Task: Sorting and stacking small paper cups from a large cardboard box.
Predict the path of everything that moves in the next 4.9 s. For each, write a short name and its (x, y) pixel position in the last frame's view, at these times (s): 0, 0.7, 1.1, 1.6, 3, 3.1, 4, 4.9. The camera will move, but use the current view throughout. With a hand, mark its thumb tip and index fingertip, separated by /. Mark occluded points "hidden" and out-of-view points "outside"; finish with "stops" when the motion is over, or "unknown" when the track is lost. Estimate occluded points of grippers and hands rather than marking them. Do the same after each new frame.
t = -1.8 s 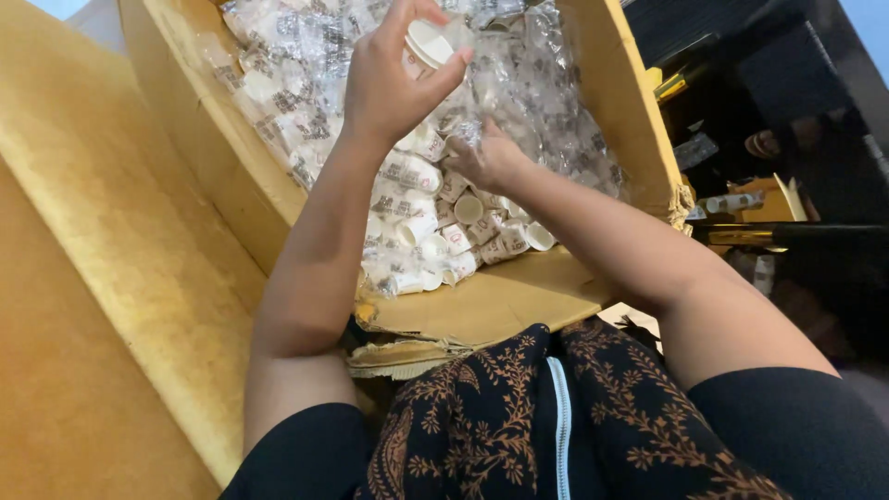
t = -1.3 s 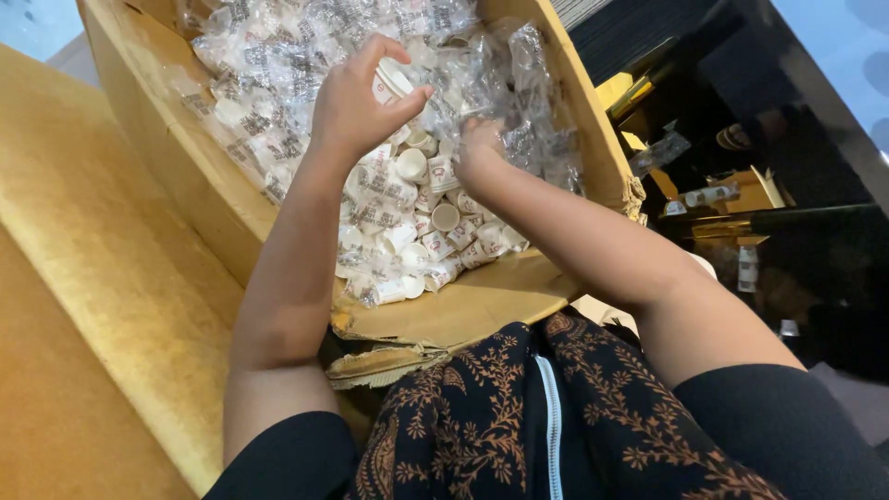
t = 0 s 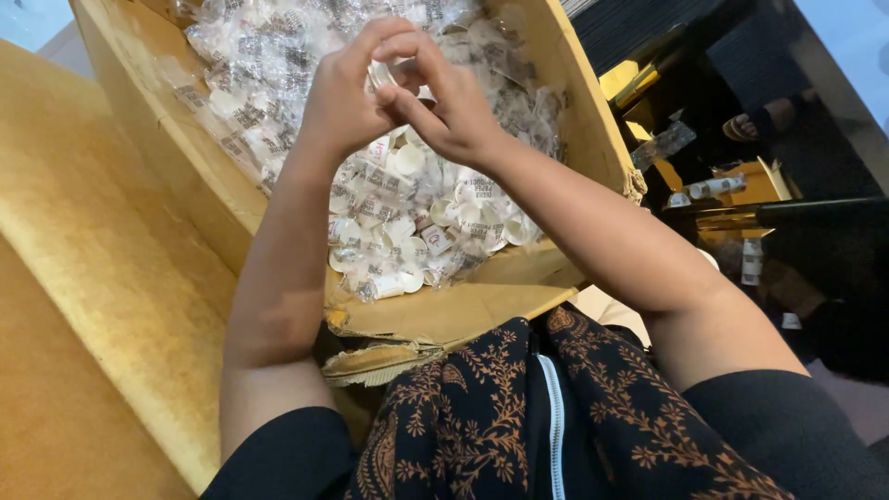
stack of white paper cups: (382, 82) (366, 36) (353, 35) (413, 92) (370, 61) (370, 64) (348, 35) (331, 27)
small white paper cup: hidden hidden (416, 139) (423, 83) hidden hidden hidden hidden
left hand: (415, 83)/(403, 40) (407, 34)/(373, 11) (394, 34)/(372, 24) (437, 132)/(421, 65) (412, 85)/(374, 38) (409, 86)/(376, 40) (388, 28)/(348, 14) (382, 24)/(345, 1)
right hand: (381, 91)/(384, 64) (470, 226)/(453, 197) (429, 154)/(407, 137) (420, 62)/(413, 21) (447, 160)/(437, 134) (434, 165)/(426, 122) (440, 191)/(432, 181) (427, 131)/(419, 124)

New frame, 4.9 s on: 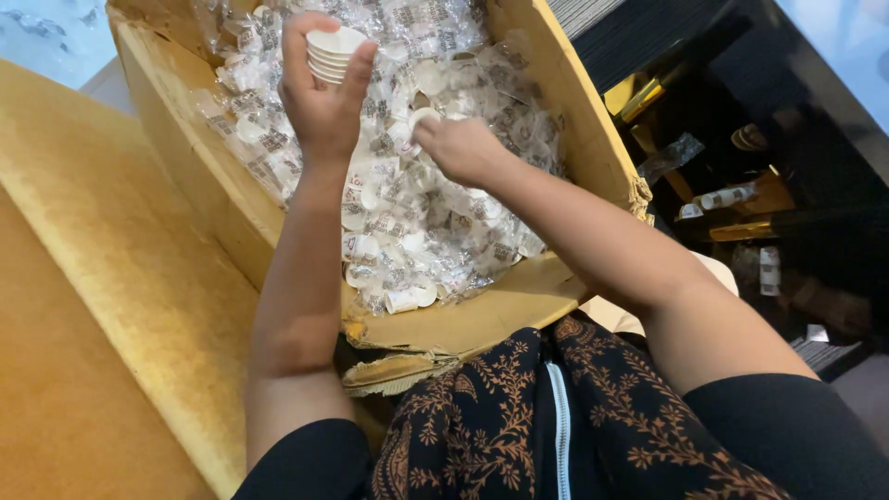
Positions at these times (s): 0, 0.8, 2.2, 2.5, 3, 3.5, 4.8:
stack of white paper cups: (333, 56) (385, 97) (372, 82) (386, 99) (361, 65) (385, 73) (379, 76)
small white paper cup: (424, 124) (440, 48) hidden hidden hidden hidden hidden
small white paper cup: hidden hidden (431, 101) (404, 65) hidden hidden hidden
left hand: (381, 49)/(345, 31) (415, 105)/(394, 53) (409, 98)/(380, 46) (417, 125)/(395, 42) (407, 78)/(369, 30) (421, 89)/(389, 33) (414, 103)/(395, 23)
right hand: (432, 146)/(424, 139) (426, 58)/(445, 31) (429, 136)/(453, 117) (408, 86)/(418, 92) (434, 124)/(463, 103) (429, 191)/(426, 167) (465, 35)/(449, 9)

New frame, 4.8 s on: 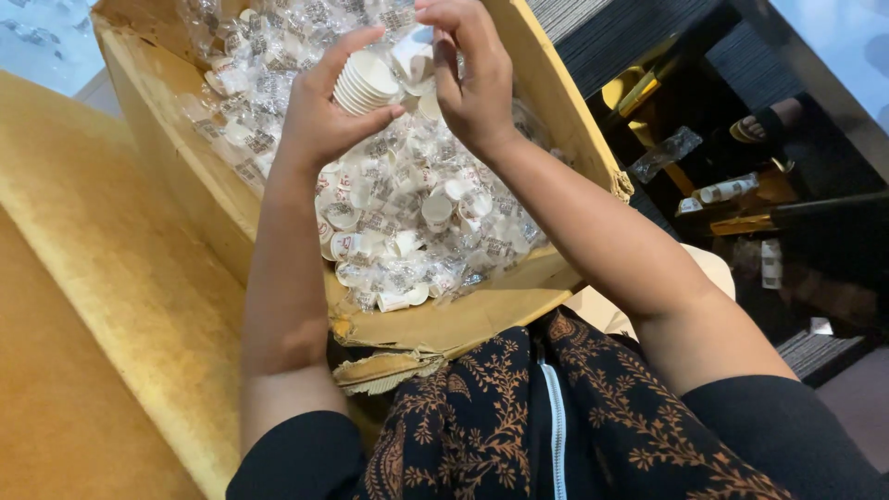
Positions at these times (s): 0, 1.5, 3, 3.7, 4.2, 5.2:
stack of white paper cups: (364, 83) (377, 76) (397, 94) (361, 70) (365, 69) (375, 66)
crumpled clear plastic wrappers: (417, 132) (417, 132) (417, 132) (417, 132) (396, 123) (428, 133)
small white paper cup: hidden (451, 118) (416, 54) hidden hidden hidden
left hand: (400, 109)/(378, 30) (409, 93)/(380, 46) (415, 120)/(398, 33) (386, 89)/(349, 25) unknown
right hand: (447, 40)/(429, 15) (451, 191)/(451, 173) (438, 48)/(443, 38) (458, 301)/(434, 292) (431, 119)/(407, 84) (440, 239)/(439, 230)

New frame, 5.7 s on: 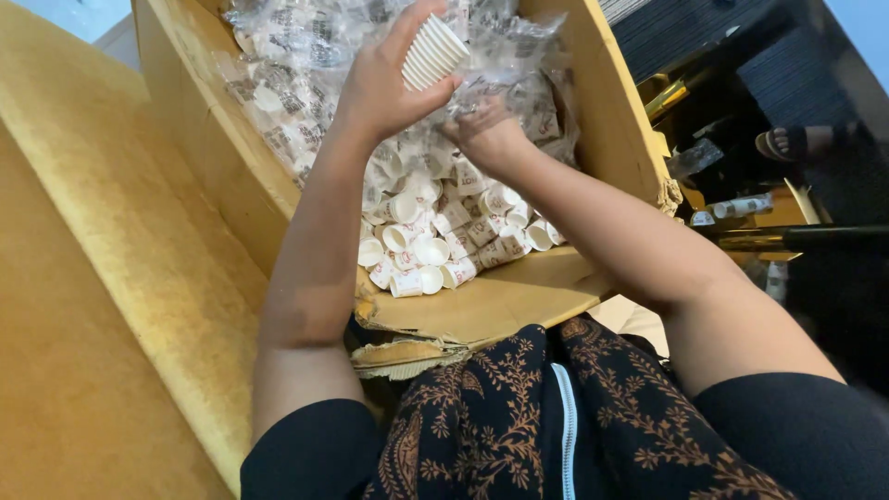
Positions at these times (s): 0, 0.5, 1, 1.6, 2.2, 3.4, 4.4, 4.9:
stack of white paper cups: (432, 54) (453, 86) (443, 67) (335, 9) (422, 68) (442, 74) (402, 82) (385, 45)
crumpled clear plastic wrappers: (479, 76) (496, 79) (490, 92) (481, 108) stops
small white paper cup: hidden hidden hidden (477, 21) (442, 57) hidden hidden hidden
left hand: (454, 83)/(438, 8) (466, 108)/(466, 39) (457, 96)/(448, 23) (383, 8)/outside (442, 100)/(451, 21) (452, 105)/(457, 24) (417, 114)/(421, 24) (416, 84)/(404, 4)
right hand: (461, 138)/(441, 126) (453, 126)/(456, 131) (496, 189)/(493, 185) (476, 39)/(473, 33) (439, 76)/(440, 69) (502, 271)/(477, 244) (461, 53)/outside (459, 119)/(463, 119)

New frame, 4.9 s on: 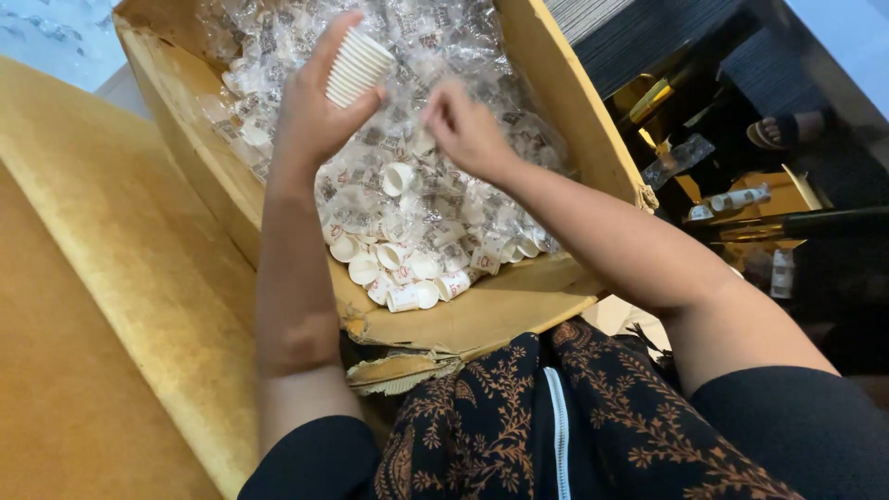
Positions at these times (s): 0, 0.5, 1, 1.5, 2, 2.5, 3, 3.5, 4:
stack of white paper cups: (357, 69) (401, 100) (394, 106) (388, 114) (415, 135) (440, 137) (404, 116) (370, 159) (425, 218)
small white paper cup: hidden (461, 238) (447, 194) (464, 62) (444, 126) hidden hidden hidden hidden
small white paper cup: hidden hidden hidden hidden hidden hidden hidden (490, 235) (492, 177)
left hand: (390, 103)/(371, 30) (415, 127)/(408, 52) (413, 139)/(414, 58) (401, 151)/(407, 63) (413, 176)/(440, 90) (447, 173)/(457, 97) (417, 155)/(420, 72) (394, 189)/(386, 105) (447, 233)/(425, 166)
right hand: (440, 131)/(444, 130) (504, 274)/(480, 253) (468, 195)/(466, 198) (461, 72)/(459, 69) (431, 125)/(418, 120) (471, 231)/(477, 230) (461, 201)/(461, 185) (503, 253)/(488, 229) (486, 200)/(498, 161)

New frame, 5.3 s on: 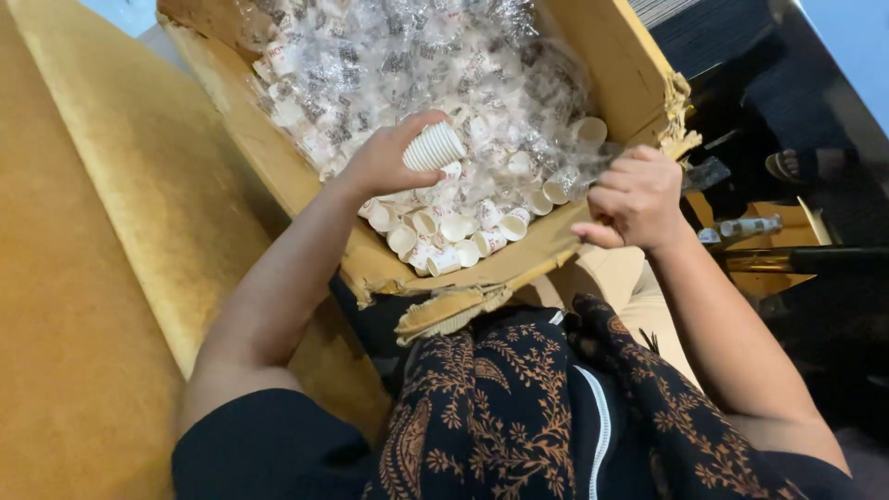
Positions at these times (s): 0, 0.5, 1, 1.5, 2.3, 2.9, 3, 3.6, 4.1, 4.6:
stack of white paper cups: (432, 149) (475, 172) (493, 112) (465, 67) (468, 111) (457, 79) (461, 77) stops
large cardboard box: (424, 139) (431, 150) (453, 120) stops
crumpled clear plastic wrappers: (431, 90) (431, 90) (431, 90) (431, 90) (431, 90) (431, 90) (431, 90) (496, 90) (499, 101) (516, 92)
small white paper cup: hidden hidden hidden (524, 64) (501, 79) hidden hidden hidden hidden hidden
left hand: (439, 179)/(446, 119) (486, 207)/(479, 140) (480, 150)/(514, 84) (487, 114)/(483, 34) (484, 143)/(478, 65) (478, 108)/(464, 21) (483, 109)/(467, 20) (482, 107)/(467, 18) (484, 107)/(473, 18) (482, 109)/(475, 21)
right hand: (565, 224)/(610, 212) (557, 241)/(580, 235) (524, 236)/(519, 225) (527, 89)/(532, 100) (520, 84)/(499, 87) (445, 276)/(432, 270) (439, 293)/(426, 288) (441, 164)/(434, 146) (470, 261)/(426, 220) (499, 236)/(484, 205)

